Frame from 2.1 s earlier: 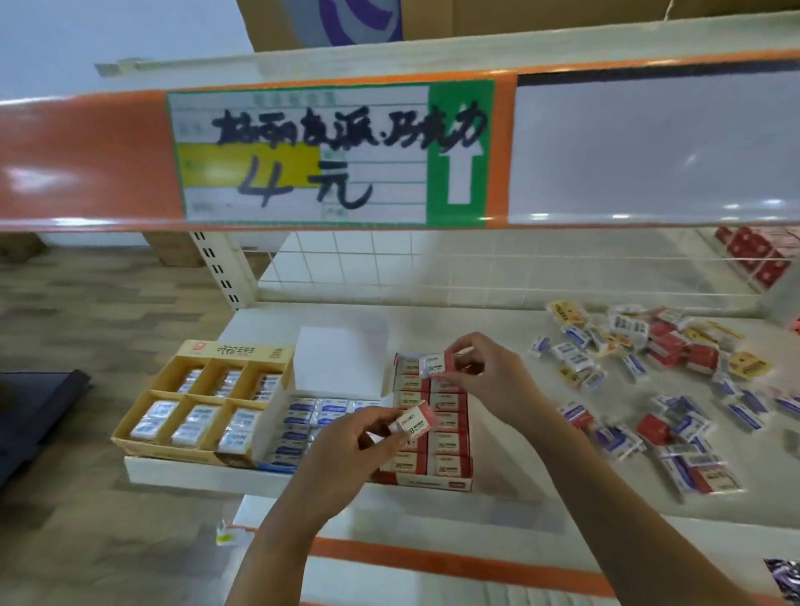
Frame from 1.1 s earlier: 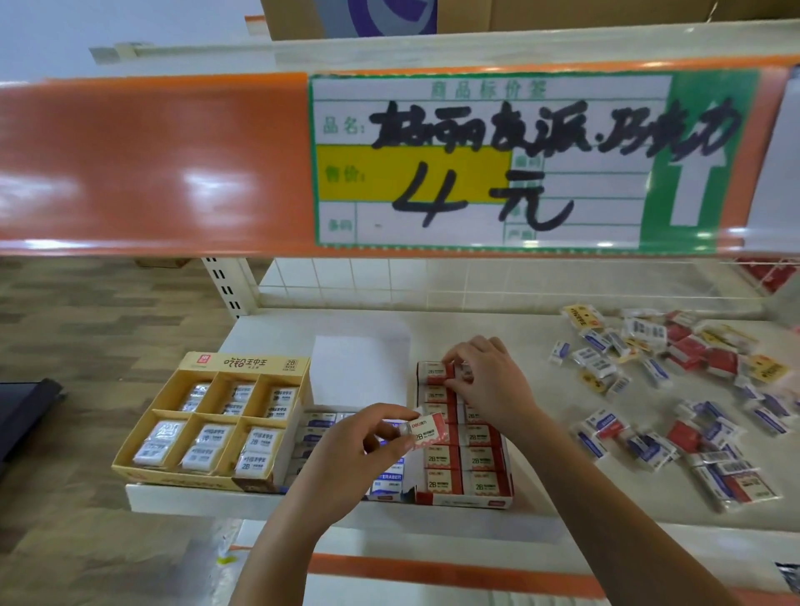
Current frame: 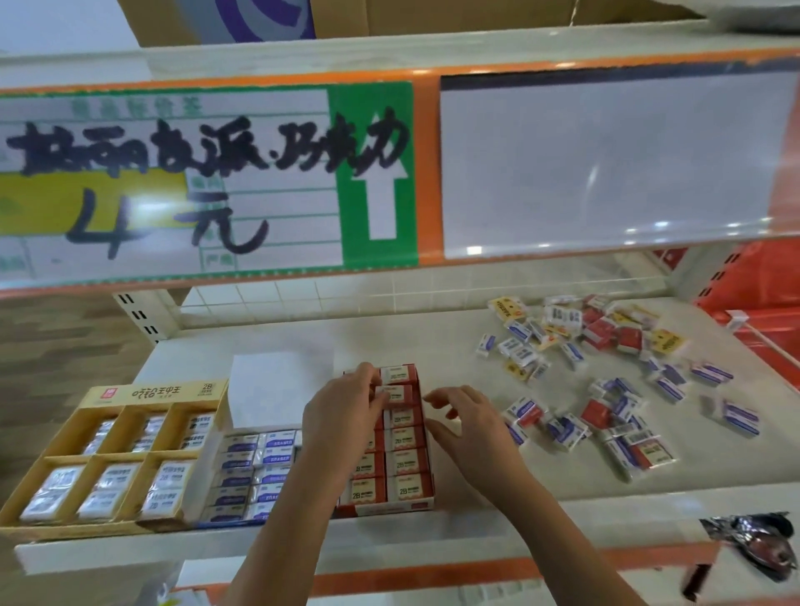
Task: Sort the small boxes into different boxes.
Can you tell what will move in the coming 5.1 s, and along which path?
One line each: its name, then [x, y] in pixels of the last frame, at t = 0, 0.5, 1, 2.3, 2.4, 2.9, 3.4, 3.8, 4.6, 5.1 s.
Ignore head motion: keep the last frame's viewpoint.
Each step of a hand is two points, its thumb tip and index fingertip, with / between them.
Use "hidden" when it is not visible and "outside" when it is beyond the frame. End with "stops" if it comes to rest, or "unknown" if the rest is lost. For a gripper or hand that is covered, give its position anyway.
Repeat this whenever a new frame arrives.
red and white eraser: [598, 414] [598, 414] [598, 414] [594, 414] [592, 418] [586, 419] [611, 415] [602, 424] [566, 444] [502, 436]
red and white eraser: [652, 454] [652, 454] [652, 454] [681, 458] [686, 458] [680, 453] [679, 445] [650, 453] [620, 459] [552, 454]
left hand: [393, 382]/[380, 370] [403, 389]/[392, 371] [467, 378]/[458, 358] [610, 426]/[609, 381] [609, 426]/[601, 384] [611, 425]/[587, 392] [642, 427]/[618, 402] [646, 436]/[601, 411] [588, 466]/[554, 429] [508, 450]/[493, 425]
right hand: [423, 411]/[421, 386] [420, 415]/[418, 395] [508, 399]/[506, 378] [646, 450]/[660, 415] [654, 452]/[664, 411] [656, 447]/[668, 426] [655, 464]/[658, 410] [630, 473]/[631, 413] [588, 470]/[597, 420] [539, 464]/[534, 424]

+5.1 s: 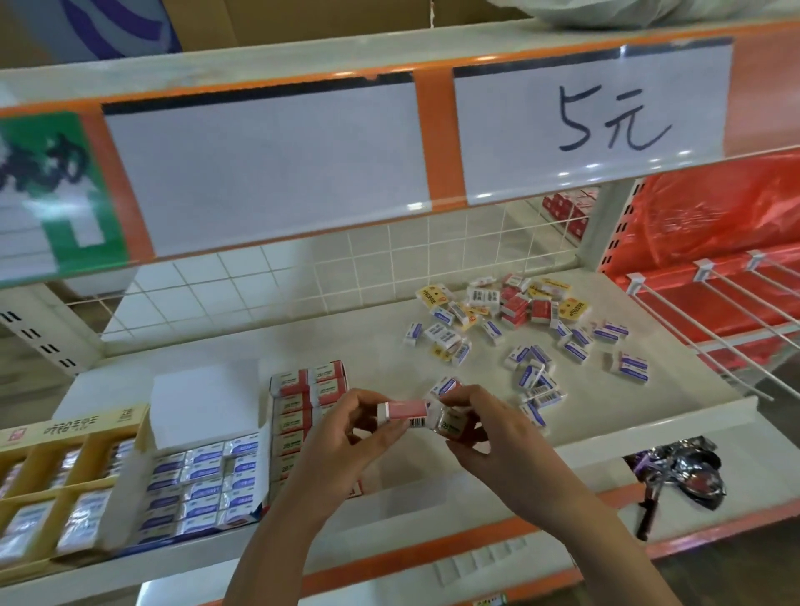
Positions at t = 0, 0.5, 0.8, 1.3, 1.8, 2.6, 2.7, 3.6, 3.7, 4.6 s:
red and white eraser: [404, 414] [363, 407] [334, 419] [263, 464] [249, 480] [311, 415] [317, 412] [330, 406] stops
red and white eraser: [452, 424] [406, 410] [374, 415] [302, 408] [289, 398] hidden hidden hidden hidden [291, 399]
left hand: [406, 426]/[399, 405] [351, 392]/[362, 415] [324, 415]/[332, 436] [241, 460]/[250, 454] [225, 484]/[235, 467] [299, 407]/[301, 390] [310, 403]/[308, 386] [330, 396]/[316, 377] [324, 390]/[312, 371] [462, 391]/[444, 362]
right hand: [445, 435]/[437, 399] [403, 423]/[386, 392] [378, 426]/[361, 401] [300, 413]/[294, 382] [287, 398]/[279, 374] [331, 401]/[332, 379] [334, 405]/[335, 382] [345, 424]/[342, 393] [355, 422]/[352, 391] [549, 408]/[542, 383]

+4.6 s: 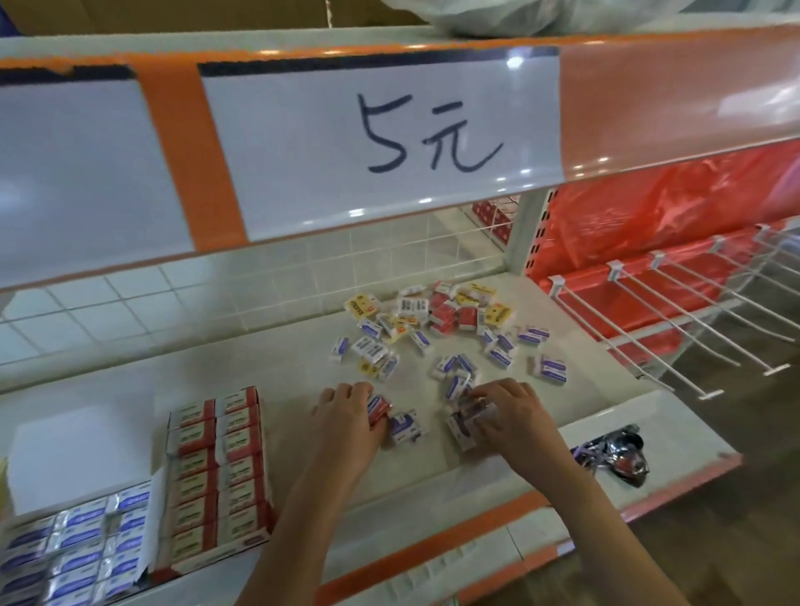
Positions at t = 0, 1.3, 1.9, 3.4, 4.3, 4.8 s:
red and white eraser: [378, 409] [412, 400] [426, 409] [341, 447] [238, 462] [207, 441]
blue and white eraser: [476, 410] [479, 404] [468, 406] [376, 445] [298, 452] [260, 459]
left hand: [389, 408]/[370, 378] [427, 397]/[413, 377] [449, 415]/[441, 386] [338, 438]/[344, 451] [251, 464]/[235, 467] [209, 450]/[208, 427]
right hand: [475, 419]/[468, 393] [485, 411]/[487, 405] [472, 410]/[466, 412] [373, 463]/[366, 451] [293, 472]/[289, 464] [261, 469]/[254, 456]

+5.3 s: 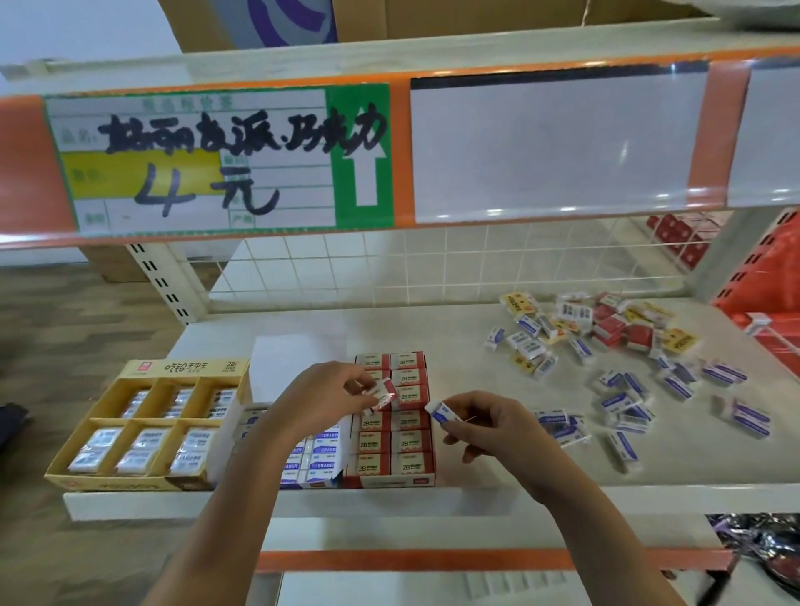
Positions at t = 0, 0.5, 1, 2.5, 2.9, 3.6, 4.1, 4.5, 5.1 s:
blue and white eraser: [442, 414] [446, 417] [441, 418] [411, 421] [342, 421] [319, 426] [324, 417] hidden hidden
left hand: [380, 395]/[376, 375] [372, 384]/[372, 382] [382, 401]/[369, 380] [321, 423]/[321, 409] [273, 469]/[281, 447] [272, 483]/[285, 456] [277, 451]/[291, 436] [365, 349]/[367, 350] [571, 335]/[556, 335]
right hand: [442, 421]/[434, 411] [444, 421]/[436, 412] [441, 426]/[433, 417] [419, 430]/[412, 410] [348, 423]/[345, 414] [319, 416]/[325, 402] [313, 413]/[322, 402] [399, 360]/[407, 338] [633, 377]/[644, 358]

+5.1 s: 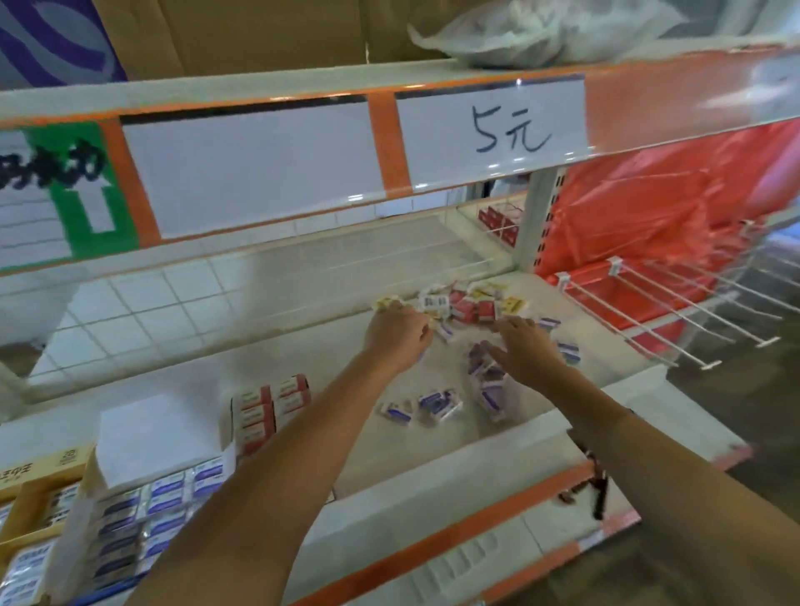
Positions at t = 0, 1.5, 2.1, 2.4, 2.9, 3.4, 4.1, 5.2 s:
red and white eraser: [464, 309] [465, 302] [453, 332] [466, 374] [469, 398] [473, 407] [497, 412] [453, 426]
red and white eraser: [486, 310] [490, 305] [490, 333] [497, 369] [505, 388] [503, 389] [520, 387] [490, 403]
left hand: [430, 321]/[420, 325] [476, 306]/[462, 291] [464, 341]/[454, 319] [473, 383]/[475, 358] [482, 409]/[469, 382] [489, 417]/[476, 390] [486, 386]/[491, 430] [467, 415]/[459, 418]
right hand: [485, 343]/[491, 325] [482, 312]/[491, 290] [488, 349]/[482, 311] [498, 386]/[484, 345] [498, 410]/[485, 360] [498, 407]/[484, 362] [530, 368]/[522, 397] [500, 404]/[496, 405]

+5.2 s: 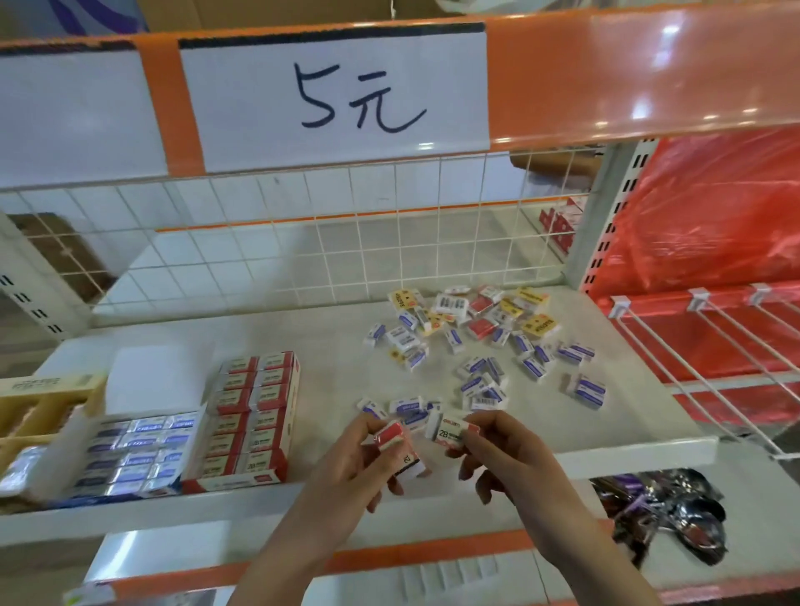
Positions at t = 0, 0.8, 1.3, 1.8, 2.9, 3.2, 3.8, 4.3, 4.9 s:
red and white eraser: [395, 446] [233, 476] [176, 479] [151, 488] [251, 408] [259, 419] [269, 414] stops
red and white eraser: [451, 431] [297, 441] [236, 414] [220, 420] hidden hidden hidden hidden hidden
left hand: [407, 439]/[405, 439] [226, 482]/[227, 478] [157, 481]/[161, 490] [136, 483]/[144, 459] [245, 402]/[253, 380] [255, 415]/[265, 382] [258, 435]/[255, 411] [258, 446]/[259, 410] [260, 448]/[262, 415]
right hand: [461, 436]/[456, 435] [308, 441]/[303, 433] [240, 407]/[247, 393] [218, 404]/[236, 397] [281, 428]/[290, 414] stops

